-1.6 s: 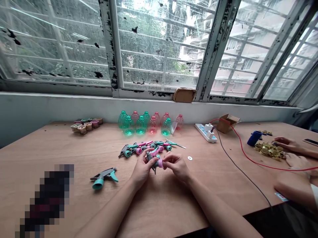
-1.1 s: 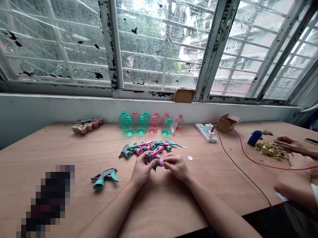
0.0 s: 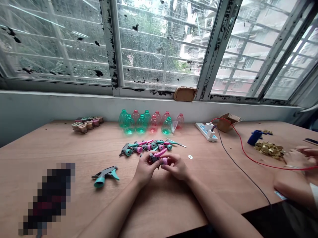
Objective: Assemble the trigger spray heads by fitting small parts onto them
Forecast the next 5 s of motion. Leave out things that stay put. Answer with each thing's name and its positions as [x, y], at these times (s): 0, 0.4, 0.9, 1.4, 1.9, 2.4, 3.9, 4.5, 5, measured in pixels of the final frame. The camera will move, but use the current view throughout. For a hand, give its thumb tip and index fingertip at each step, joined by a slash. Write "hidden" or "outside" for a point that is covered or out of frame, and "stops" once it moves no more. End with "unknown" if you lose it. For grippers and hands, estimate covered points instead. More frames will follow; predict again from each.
pink and gray trigger spray head: [158, 159] [164, 159] [168, 157] [166, 158] [166, 158] [166, 158] [166, 158] hidden hidden
teal and gray trigger spray head: [105, 175] [105, 175] [105, 175] [105, 175] [105, 175] [105, 175] [152, 156] [156, 158] [158, 156]
left hand: [163, 160]/[161, 154] [164, 163]/[166, 156] [154, 155]/[155, 153] [156, 157]/[157, 157] [149, 152]/[148, 155] [144, 152]/[142, 154] [155, 146]/[154, 152] [157, 151]/[157, 154] [160, 153]/[158, 150]
right hand: [161, 167]/[159, 158] [166, 165]/[164, 156] [171, 155]/[171, 158] [168, 163]/[167, 156] [186, 153]/[186, 151] [191, 158]/[190, 158] [165, 159]/[165, 157] [163, 162]/[164, 161] [166, 159]/[165, 158]

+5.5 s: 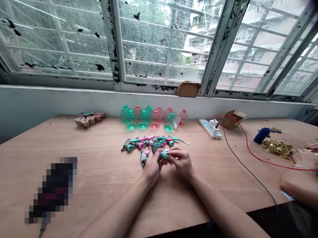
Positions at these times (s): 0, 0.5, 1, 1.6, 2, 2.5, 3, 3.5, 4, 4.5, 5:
teal and gray trigger spray head: [158, 152] [160, 154] [163, 154] [163, 154] [163, 154] [159, 153] [162, 153] [170, 163] [154, 149] [152, 160] [152, 160]
left hand: [161, 149]/[161, 147] [163, 151]/[161, 151] [165, 156]/[165, 153] [165, 156]/[164, 152] [164, 155]/[163, 153] [164, 150]/[161, 148] [165, 153]/[163, 151] [169, 167]/[173, 162] [158, 149]/[156, 144] [155, 150]/[154, 144] [156, 151]/[155, 149]
right hand: [167, 157]/[166, 155] [167, 156]/[164, 155] [167, 156]/[167, 160] [166, 156]/[165, 161] [166, 156]/[164, 160] [167, 158]/[164, 157] [166, 155]/[165, 160] [168, 165]/[170, 169] [180, 145]/[176, 150] [192, 138]/[191, 141] [183, 139]/[185, 147]

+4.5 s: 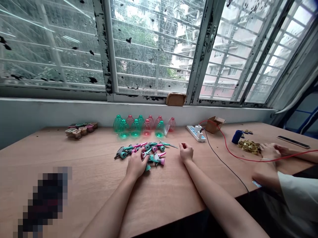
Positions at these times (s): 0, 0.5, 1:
teal and gray trigger spray head: [146, 165] [145, 165] [146, 173]
left hand: [148, 156]/[146, 151] [149, 156]/[147, 155] [130, 150]/[130, 153]
right hand: [180, 143]/[180, 146] [173, 144]/[176, 152] [173, 149]/[174, 152]

